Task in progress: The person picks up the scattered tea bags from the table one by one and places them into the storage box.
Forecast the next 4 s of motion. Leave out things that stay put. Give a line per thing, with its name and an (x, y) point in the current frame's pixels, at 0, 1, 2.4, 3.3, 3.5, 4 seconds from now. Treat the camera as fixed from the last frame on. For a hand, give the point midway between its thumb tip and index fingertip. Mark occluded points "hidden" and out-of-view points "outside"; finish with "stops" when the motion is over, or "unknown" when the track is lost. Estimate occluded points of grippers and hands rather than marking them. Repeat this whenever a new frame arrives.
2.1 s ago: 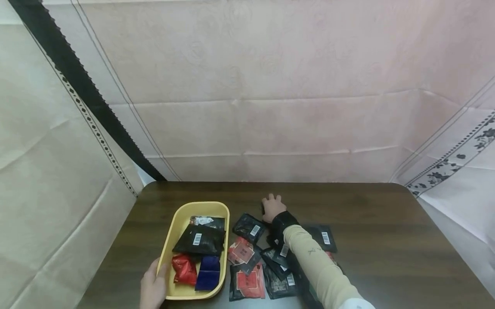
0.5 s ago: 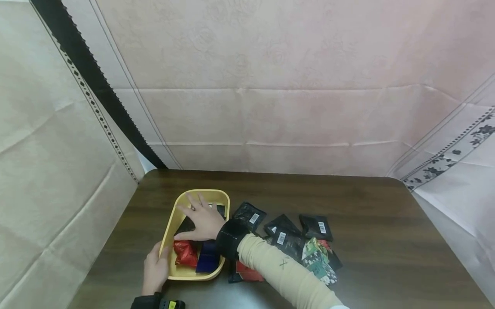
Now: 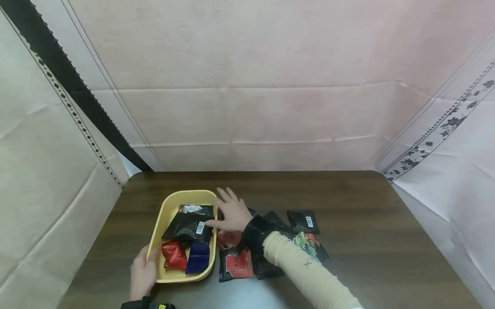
black tea bag with barcode: (303, 221) (298, 216) (207, 210) (192, 254) stops
black tea bag with barcode: (277, 237) (277, 237) (277, 237) (277, 237) (277, 237) (262, 232)
right hand: (207, 209) (290, 215) (204, 212) (178, 232) (190, 226) (248, 223)

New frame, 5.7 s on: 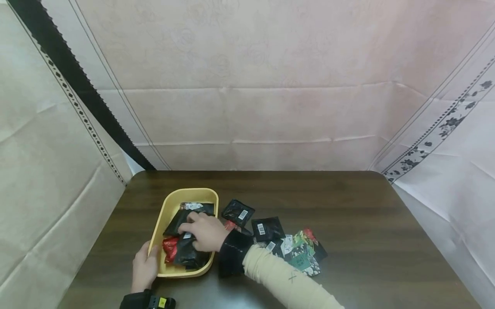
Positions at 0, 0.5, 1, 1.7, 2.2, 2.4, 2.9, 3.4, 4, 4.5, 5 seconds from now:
black tea bag with barcode: (191, 234) (190, 246) (189, 251) stops
black tea bag with barcode: (238, 213) (238, 213) (238, 213) (229, 212) (230, 213) (233, 213) (216, 199) (192, 222) stops
right hand: (184, 239) (178, 235) (226, 206) (227, 217) (229, 218) (234, 217) (214, 200) (179, 215) (223, 199) (258, 231) (254, 225)

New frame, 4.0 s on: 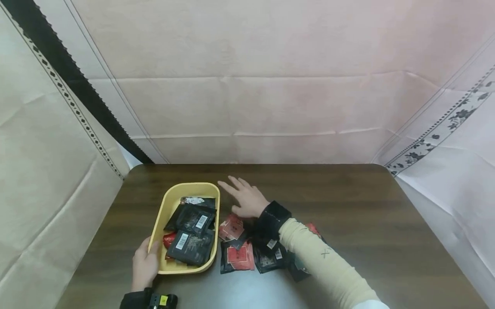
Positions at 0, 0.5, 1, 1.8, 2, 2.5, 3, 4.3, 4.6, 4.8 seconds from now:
black tea bag with barcode: (270, 223) (268, 225) (261, 222) (213, 214) (183, 224) (186, 227) (182, 224) stops
black tea bag with barcode: (268, 243) (268, 243) (268, 243) (268, 243) (268, 243) (268, 243) (267, 236) (231, 215) (194, 232) (191, 241)
right hand: (224, 195) (260, 227) (256, 220) (204, 207) (177, 224) (188, 232) (253, 222) (230, 217) (190, 230) (170, 248)

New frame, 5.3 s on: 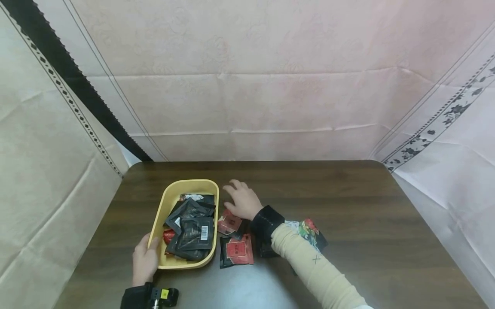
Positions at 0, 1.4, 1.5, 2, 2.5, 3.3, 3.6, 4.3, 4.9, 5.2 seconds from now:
red and black tea bag: (231, 223) (229, 202) (221, 197) (173, 212) (171, 217) stops
red and black tea bag: (237, 251) (237, 251) (237, 251) (237, 251) (237, 251) (230, 253) (229, 253) (233, 222) (192, 204) (195, 207)

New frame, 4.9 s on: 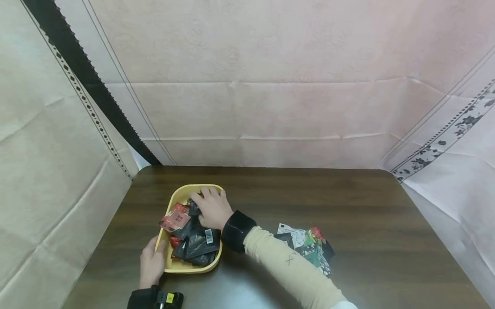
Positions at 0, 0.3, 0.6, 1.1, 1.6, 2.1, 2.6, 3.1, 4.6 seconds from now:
red and black tea bag: (199, 208) (202, 210) (210, 214) stops
black tea bag with barcode: (284, 240) (284, 240) (279, 246) (275, 250) (271, 248) (261, 231) (217, 200) (203, 201) (203, 201)
right hand: (192, 206) (190, 206) (213, 211) (265, 246) (268, 242) (259, 227) (217, 199) (210, 202) (283, 234)

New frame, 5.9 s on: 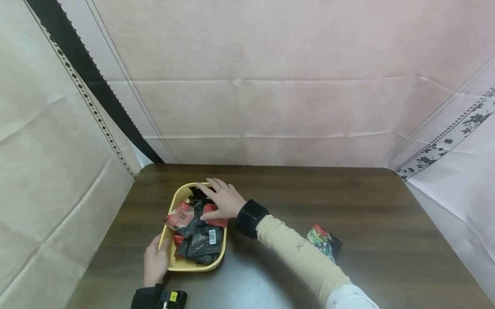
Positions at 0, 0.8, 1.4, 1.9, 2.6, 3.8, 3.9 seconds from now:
green and black tea bag: (325, 250) (321, 258) (320, 262) (319, 267) (240, 218) (200, 244) (200, 244)
right hand: (199, 201) (261, 225) (301, 259) (305, 250) (233, 220) (238, 238) (251, 243)

